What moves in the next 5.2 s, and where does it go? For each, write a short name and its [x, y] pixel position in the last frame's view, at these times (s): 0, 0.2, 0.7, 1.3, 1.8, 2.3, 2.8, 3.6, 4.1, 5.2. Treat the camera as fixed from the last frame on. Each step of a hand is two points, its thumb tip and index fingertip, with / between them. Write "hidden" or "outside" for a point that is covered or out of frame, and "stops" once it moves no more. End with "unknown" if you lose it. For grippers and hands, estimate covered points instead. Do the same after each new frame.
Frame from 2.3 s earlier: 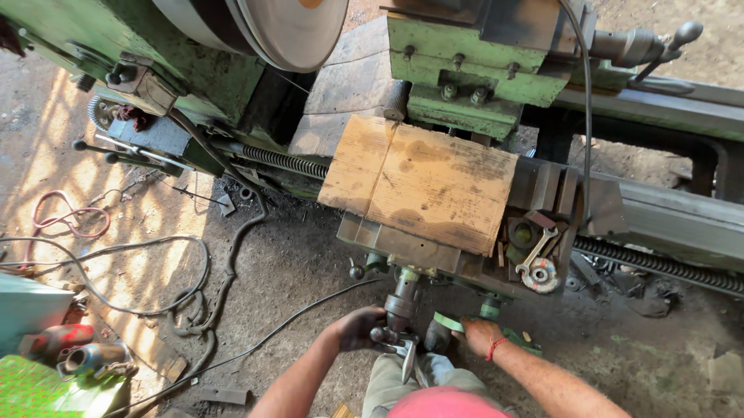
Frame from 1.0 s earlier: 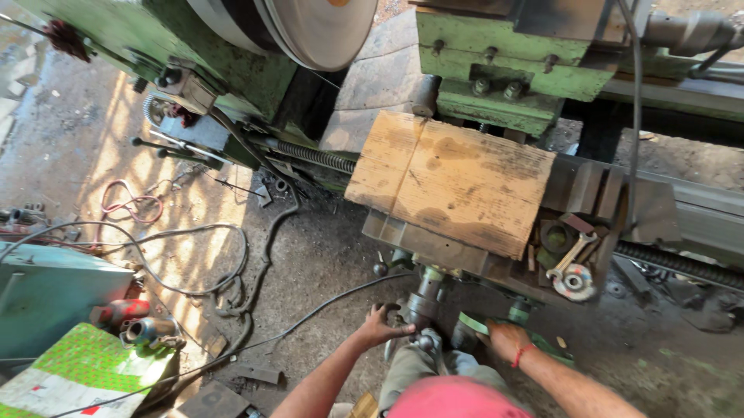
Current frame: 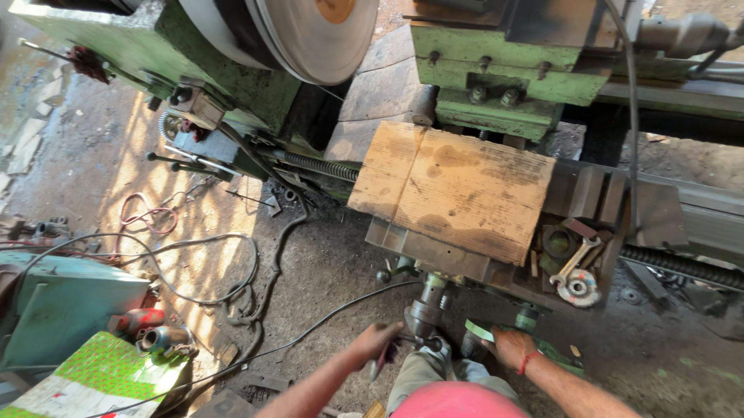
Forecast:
metal ball crank handle: [409, 340] [412, 348] [416, 344] [416, 345] [416, 344] [417, 343] [419, 344] [426, 346] [416, 342] [422, 348]
left hand: [402, 324]/[403, 342] [409, 341]/[421, 349] [422, 344]/[414, 351] [425, 345]/[430, 350] [426, 341]/[430, 346] [432, 341]/[439, 358] [437, 339]/[430, 353] [449, 346]/[434, 344] [444, 346]/[442, 353] [421, 338]/[429, 338]
right hand: [480, 341]/[494, 335] [482, 345]/[496, 337] [478, 341]/[491, 334] [474, 343]/[487, 335] [473, 344]/[477, 332] [456, 340]/[461, 331] [456, 339]/[461, 331] [455, 338]/[462, 332] [439, 337]/[449, 334] [426, 348]/[429, 338]

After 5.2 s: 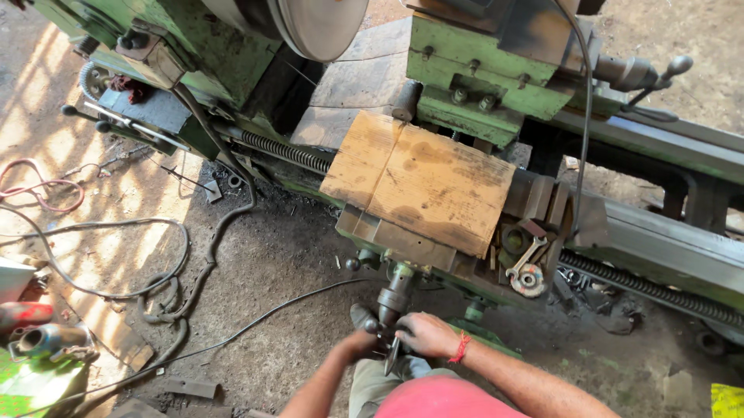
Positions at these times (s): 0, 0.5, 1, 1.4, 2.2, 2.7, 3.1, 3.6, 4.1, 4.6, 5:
metal ball crank handle: [389, 338] [393, 342] [387, 334] [387, 330] [383, 331] [385, 329] [378, 321] [379, 318] [384, 328] stops
left hand: [387, 330]/[394, 330] [406, 328]/[405, 331] [407, 325]/[394, 321] [406, 324]/[396, 322] [407, 326]/[396, 323] [407, 323]/[392, 319] [405, 321]/[387, 314] [401, 319]/[389, 313] [403, 320]/[388, 310] [378, 332]/[379, 314] [386, 327]/[382, 328]
right hand: [398, 336]/[399, 327] [452, 351]/[459, 344] [455, 348]/[458, 341] [435, 341]/[438, 333] [455, 339]/[460, 329] [484, 349]/[491, 332] [440, 332]/[447, 321] [436, 330]/[444, 320] [434, 331]/[447, 325] [383, 349]/[379, 325] [388, 333]/[410, 333]

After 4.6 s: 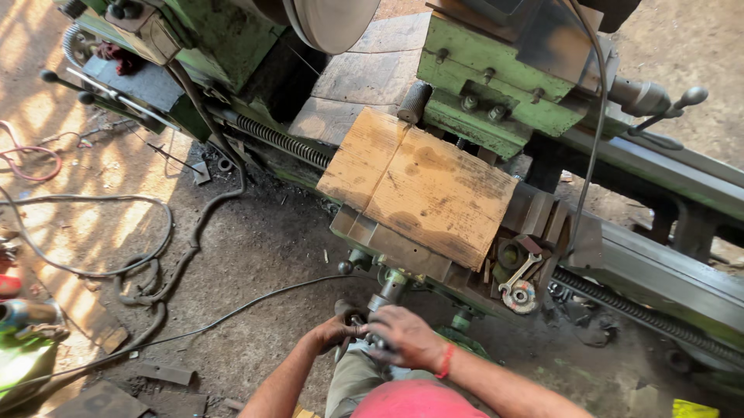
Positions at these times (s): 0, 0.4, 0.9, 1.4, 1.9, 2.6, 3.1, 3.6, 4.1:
metal ball crank handle: [367, 331] [370, 333] [369, 342] [369, 341] [361, 336] [367, 341] [369, 345] stops
left hand: [365, 332]/[366, 314] [372, 328]/[367, 328] [369, 330]/[359, 328] [364, 333]/[338, 329] [361, 323]/[368, 348] [376, 336]/[375, 347] [378, 342]/[379, 346] stops
right hand: [373, 353]/[371, 328] [377, 335]/[398, 337] [373, 352]/[368, 342] [378, 356]/[367, 342] [376, 341]/[377, 345] [369, 328]/[370, 338] [370, 327]/[370, 341] [369, 328]/[367, 339] [367, 329]/[365, 336]

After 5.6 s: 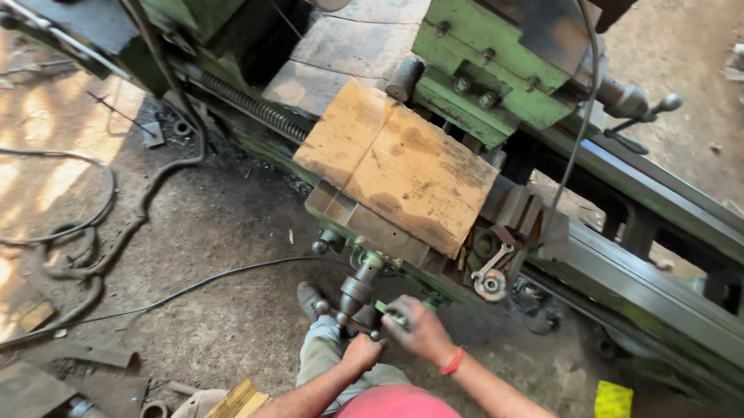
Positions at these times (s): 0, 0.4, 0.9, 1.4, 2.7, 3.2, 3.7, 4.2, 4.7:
metal ball crank handle: [349, 323] [352, 325] [355, 328] [359, 325] [363, 329] [361, 334] [361, 334] [359, 332] [358, 312]
green lathe handwheel: [418, 326] [435, 329] [430, 331] [434, 329] [440, 330] [442, 335] [444, 335] [443, 330] [446, 327]
left hand: [387, 340]/[381, 346] [357, 337]/[338, 325] [355, 343]/[349, 331] [356, 340]/[356, 323] [353, 330]/[348, 318] [354, 335]/[352, 323] [354, 332]/[353, 322] [357, 329]/[356, 315] [376, 312]/[354, 310]
right hand: [386, 317]/[389, 310] [358, 318]/[356, 309] [405, 326]/[410, 314] [412, 322]/[418, 308] [404, 323]/[413, 311] [405, 327]/[414, 315] [406, 325]/[415, 314] [404, 322]/[413, 310] [407, 317]/[411, 303]

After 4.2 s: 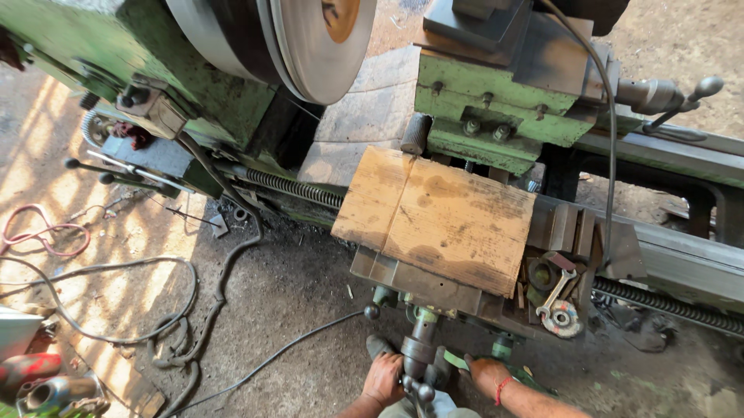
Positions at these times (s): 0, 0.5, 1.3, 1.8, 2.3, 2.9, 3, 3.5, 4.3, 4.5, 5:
metal ball crank handle: [409, 383] [405, 362] [415, 374] [418, 384] [435, 358] [451, 334] [450, 335] [440, 349] [464, 361] [468, 361] [474, 368]
green lathe handwheel: [498, 374] [500, 370] [515, 378] [514, 384] [508, 388] [513, 371] [514, 368] [517, 355] [531, 354] stops
left hand: [407, 381]/[404, 366] [422, 361]/[400, 361] [429, 387]/[406, 363] [427, 388]/[414, 368] [470, 384]/[457, 379] [490, 325]/[488, 321] [486, 327]/[484, 324] [468, 355]/[457, 342] [460, 356]/[455, 348] [460, 358]/[462, 347] [460, 355]/[464, 347]
right hand: [454, 368]/[463, 353] [457, 362]/[460, 346] [463, 369]/[469, 358] [468, 370]/[468, 361] [479, 375]/[491, 368] [479, 350]/[482, 335] [479, 347]/[478, 331] [488, 342]/[495, 331] [496, 347]/[508, 339] stops

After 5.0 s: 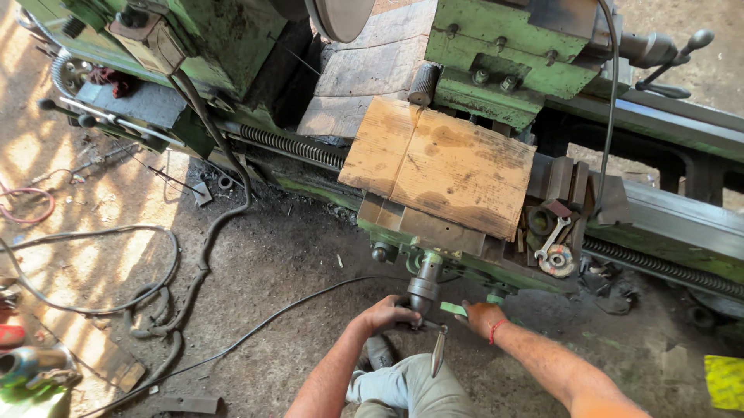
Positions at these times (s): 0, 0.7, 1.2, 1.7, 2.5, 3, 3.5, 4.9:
metal ball crank handle: [430, 326] [430, 322] [434, 325] [433, 326] [422, 322] [427, 320] [416, 315] [417, 314]
left hand: [417, 313]/[421, 307] [440, 302]/[407, 293] [439, 302]/[406, 297] [434, 299]/[410, 294] [423, 293]/[405, 289] [432, 300]/[396, 277] [444, 350]/[413, 294] [428, 332]/[400, 295]

